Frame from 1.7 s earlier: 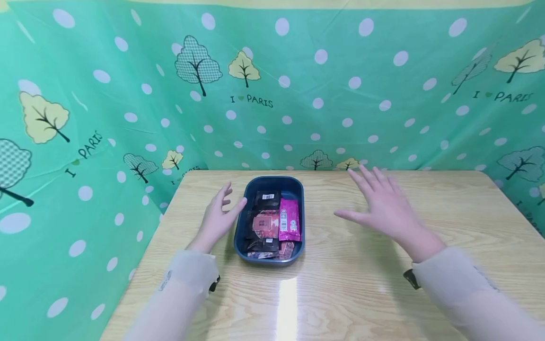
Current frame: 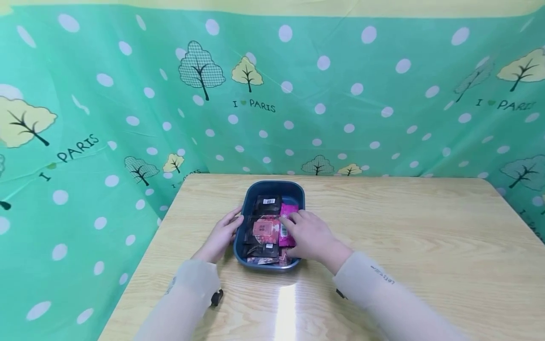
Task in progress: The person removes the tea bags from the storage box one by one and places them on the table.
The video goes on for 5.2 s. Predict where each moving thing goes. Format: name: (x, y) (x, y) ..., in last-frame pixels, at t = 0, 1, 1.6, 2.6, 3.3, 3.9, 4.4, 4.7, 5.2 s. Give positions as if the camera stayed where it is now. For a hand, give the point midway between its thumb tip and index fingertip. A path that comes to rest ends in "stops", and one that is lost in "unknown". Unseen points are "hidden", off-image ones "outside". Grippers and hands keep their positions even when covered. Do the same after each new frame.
magenta foil tea packet: (288, 220) (289, 213) (291, 209) (294, 205) (310, 200) (328, 198) (337, 203) (338, 208) (334, 217)
right hand: (279, 237) (279, 236) (281, 223) (292, 204) (315, 199) (336, 198) (347, 203) (348, 207) (343, 216)

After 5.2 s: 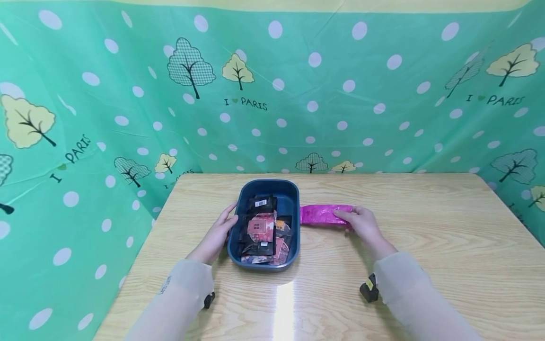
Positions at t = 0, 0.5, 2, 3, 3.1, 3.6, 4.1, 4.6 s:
right hand: (337, 214) (335, 217) (340, 213) (328, 197) (323, 196) (301, 197) (279, 207) (267, 222)

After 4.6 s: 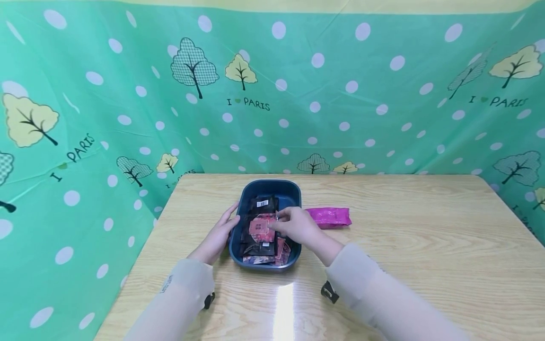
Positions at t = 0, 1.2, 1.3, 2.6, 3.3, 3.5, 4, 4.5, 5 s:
black tea bag with red label: (260, 228) (260, 227) (260, 227) (260, 224) (269, 221) (273, 222) (294, 212) (317, 212) (325, 227)
right hand: (270, 222) (265, 222) (265, 221) (263, 219) (275, 218) (281, 219) (305, 211) (329, 213) (340, 228)

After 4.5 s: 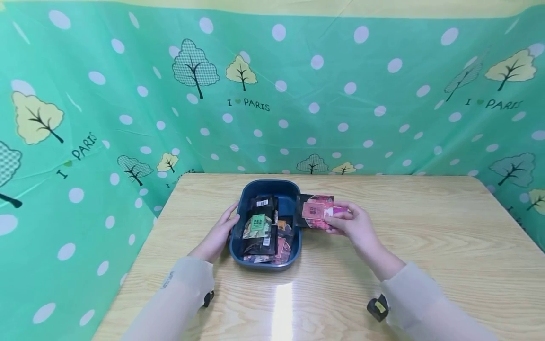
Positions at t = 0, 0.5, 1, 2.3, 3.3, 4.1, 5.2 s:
black tea bag with red label: (315, 211) (324, 226) (319, 240) (315, 243) (314, 244) (316, 239) (316, 239)
right hand: (327, 212) (338, 227) (333, 240) (326, 248) (325, 251) (315, 240) (273, 225)

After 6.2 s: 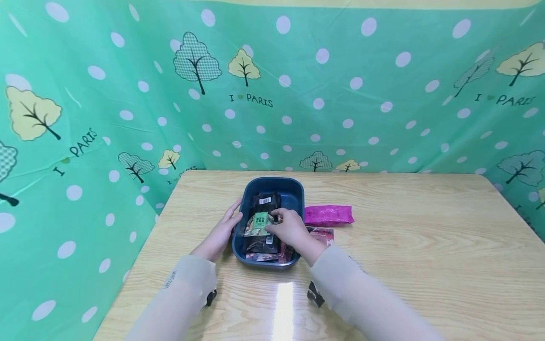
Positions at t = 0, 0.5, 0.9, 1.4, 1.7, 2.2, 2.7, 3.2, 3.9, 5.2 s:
black tea bag with green label: (260, 224) (259, 223) (259, 223) (259, 225) (259, 226) (259, 226) (258, 228) (260, 228) (265, 219) (293, 211)
right hand: (265, 221) (263, 224) (262, 222) (263, 222) (263, 223) (264, 222) (263, 223) (264, 226) (270, 222) (302, 219)

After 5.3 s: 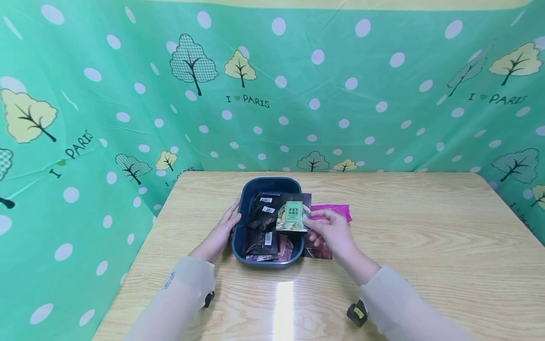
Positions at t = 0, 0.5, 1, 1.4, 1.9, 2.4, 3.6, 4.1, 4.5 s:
black tea bag with green label: (294, 212) (313, 214) (331, 221) (340, 230) (343, 239) stops
right hand: (304, 219) (324, 224) (343, 230) (353, 239) (355, 247) (356, 250) stops

